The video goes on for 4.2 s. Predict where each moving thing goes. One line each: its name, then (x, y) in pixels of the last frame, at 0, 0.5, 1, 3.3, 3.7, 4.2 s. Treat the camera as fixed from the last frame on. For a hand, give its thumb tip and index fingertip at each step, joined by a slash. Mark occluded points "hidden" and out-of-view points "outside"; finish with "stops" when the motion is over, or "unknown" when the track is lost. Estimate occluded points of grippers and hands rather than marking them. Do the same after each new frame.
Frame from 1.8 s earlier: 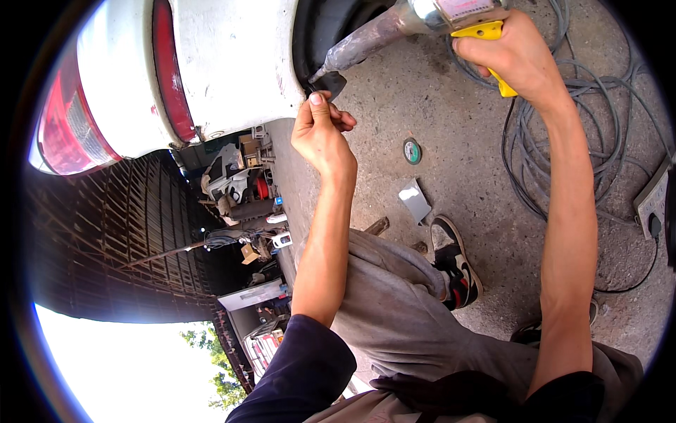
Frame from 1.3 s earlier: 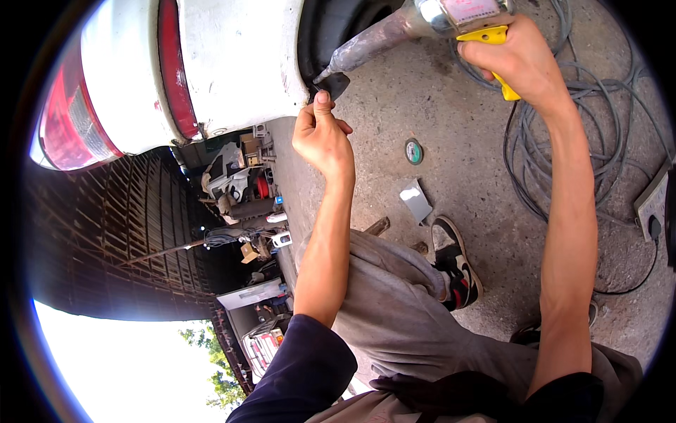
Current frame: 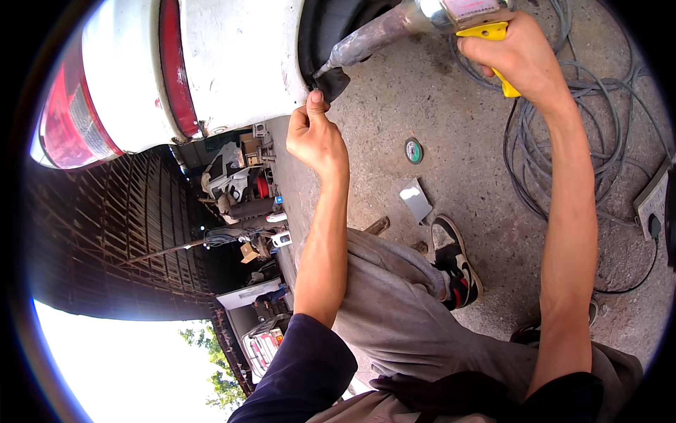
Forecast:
left hand: (314, 90)/(327, 109) (314, 90)/(317, 108) stops

